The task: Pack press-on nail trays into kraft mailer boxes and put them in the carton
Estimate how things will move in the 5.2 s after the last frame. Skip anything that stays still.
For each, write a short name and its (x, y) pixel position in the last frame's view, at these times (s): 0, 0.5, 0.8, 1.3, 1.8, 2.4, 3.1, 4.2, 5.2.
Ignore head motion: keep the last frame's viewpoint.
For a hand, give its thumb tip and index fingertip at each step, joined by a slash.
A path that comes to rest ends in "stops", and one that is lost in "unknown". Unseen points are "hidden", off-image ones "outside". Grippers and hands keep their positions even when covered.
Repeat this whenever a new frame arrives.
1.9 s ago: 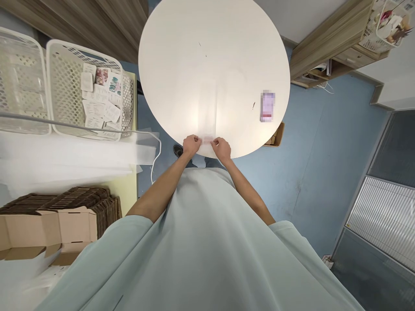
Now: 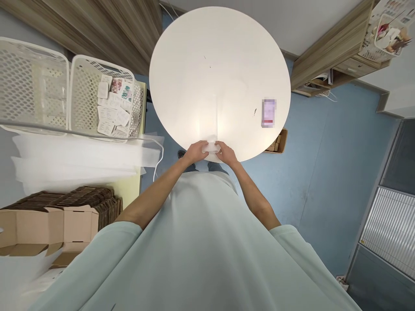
white foam-wrapped nail tray: (210, 143) (208, 134) (209, 133) (209, 135) (208, 140) (208, 130) (209, 129) (207, 134) (196, 135)
left hand: (207, 152)/(210, 143) (204, 140)/(201, 137) (203, 138)/(199, 131) (205, 145)/(208, 132) (205, 150)/(204, 139) (204, 135)/(201, 138) (204, 134)/(209, 124) (206, 139)/(203, 139) (192, 142)/(192, 137)
right hand: (217, 152)/(214, 144) (215, 138)/(216, 137) (215, 137)/(216, 137) (215, 143)/(210, 135) (212, 148)/(211, 140) (213, 132)/(215, 134) (212, 136)/(207, 126) (213, 135)/(212, 131) (200, 145)/(200, 138)

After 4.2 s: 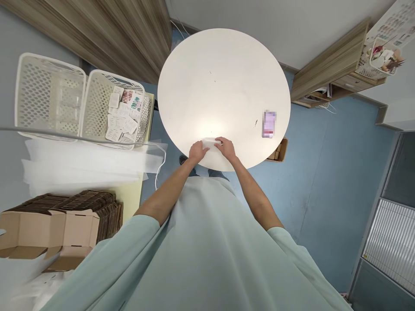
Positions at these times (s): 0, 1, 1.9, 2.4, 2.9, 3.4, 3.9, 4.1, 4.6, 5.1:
white foam-wrapped nail tray: (209, 143) (199, 143) (190, 145) stops
kraft mailer box: (52, 233) (52, 233) (52, 233) (52, 233) (52, 233) (60, 234) (61, 232) (63, 230) (39, 238) outside
left hand: (208, 148)/(205, 147) (195, 150)/(195, 146) (194, 159)/(195, 155) (170, 167)/(172, 164) (100, 214)/(89, 210) (103, 228)/(98, 222) (96, 229)/(102, 219) (89, 228)/(98, 218) (70, 239)/(80, 227) outside
right hand: (215, 144)/(214, 140) (202, 154)/(202, 147) (209, 158)/(208, 158) (199, 162)/(199, 162) (138, 193)/(139, 192) (92, 228)/(96, 226) (95, 227)/(96, 226) (101, 227)/(97, 226) (118, 220)/(115, 221) (42, 233)/(51, 221)

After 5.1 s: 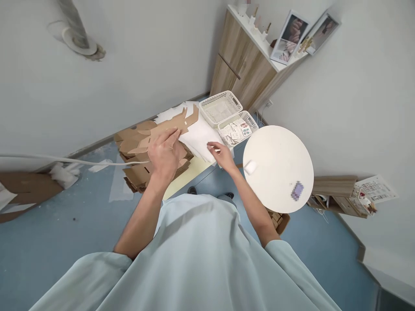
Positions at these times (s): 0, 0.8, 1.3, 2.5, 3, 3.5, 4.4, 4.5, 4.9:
kraft mailer box: (162, 131) (281, 161) (272, 177) stops
left hand: (177, 136)/(184, 130) (272, 179)/(278, 180) (265, 190)/(269, 193) unknown
right hand: (207, 146)/(205, 145) (295, 181)/(290, 184) (281, 193)/(278, 196) (265, 195)/(275, 181) (267, 191)/(275, 180) (267, 192)/(274, 180) (266, 193)/(275, 180) (266, 193)/(274, 180) (283, 195)/(283, 195)

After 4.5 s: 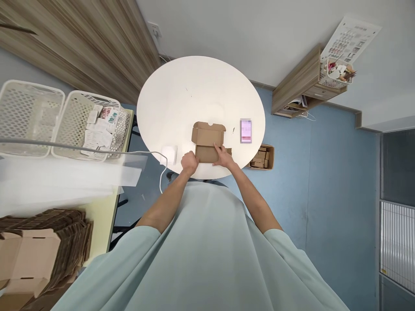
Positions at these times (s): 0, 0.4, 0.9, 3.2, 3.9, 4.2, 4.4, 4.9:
white foam-wrapped nail tray: (169, 155) (169, 155) (169, 155) (206, 149) (210, 154) stops
left hand: (196, 159)/(195, 158) (195, 158)/(195, 158) (195, 159)/(195, 159) (204, 149)/(198, 150) (205, 158)/(205, 154) (201, 149)/(200, 145) (196, 140)/(187, 131) (201, 137)/(193, 129)
right hand: (212, 166)/(213, 143) (231, 153)/(234, 152) (220, 155)/(221, 157) (210, 149)/(214, 147) (215, 156)/(213, 151) (215, 148)/(215, 149) (222, 137)/(227, 133) (219, 134)/(225, 128)

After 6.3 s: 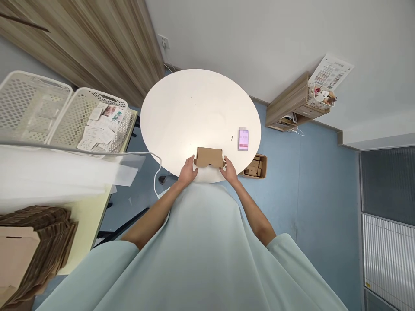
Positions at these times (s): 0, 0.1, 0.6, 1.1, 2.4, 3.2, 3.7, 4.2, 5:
kraft mailer box: (209, 157) (210, 158) (209, 160) (209, 161) (213, 156) (214, 161) (214, 163) (210, 170) (221, 171)
left hand: (197, 168)/(195, 155) (196, 168)/(194, 155) (196, 170)/(200, 165) (197, 170)/(200, 166) (201, 160)/(201, 160) (204, 158)/(202, 159) (203, 162)/(202, 161) (202, 176)/(201, 172) (208, 175)/(208, 170)
right hand: (221, 167)/(223, 155) (221, 168)/(225, 156) (221, 171)/(219, 167) (217, 172)/(216, 171) (224, 162)/(224, 161) (227, 159)/(226, 161) (226, 163)/(225, 164) (219, 176)/(220, 174) (230, 181)/(232, 178)

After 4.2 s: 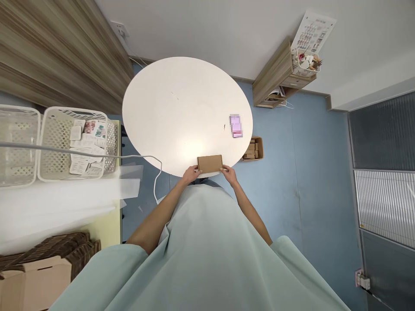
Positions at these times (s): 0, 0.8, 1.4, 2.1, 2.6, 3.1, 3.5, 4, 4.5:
kraft mailer box: (210, 163) (221, 162) (260, 151) (268, 153) (267, 150) (265, 148) (260, 146) (257, 145) (256, 145)
left hand: (204, 170)/(202, 167) (210, 168)/(209, 164) (255, 157)/(246, 150) (266, 157)/(262, 150) (265, 154)/(262, 149) (262, 151)/(260, 148) (251, 148)/(249, 145) (247, 143)/(243, 139) (245, 146)/(242, 141)
right hand: (220, 167)/(221, 165) (232, 170)/(234, 166) (274, 155)/(270, 152) (273, 156)/(269, 151) (271, 153)/(268, 149) (268, 151)/(266, 148) (264, 148)/(262, 145) (261, 147)/(259, 144) (260, 147)/(258, 143)

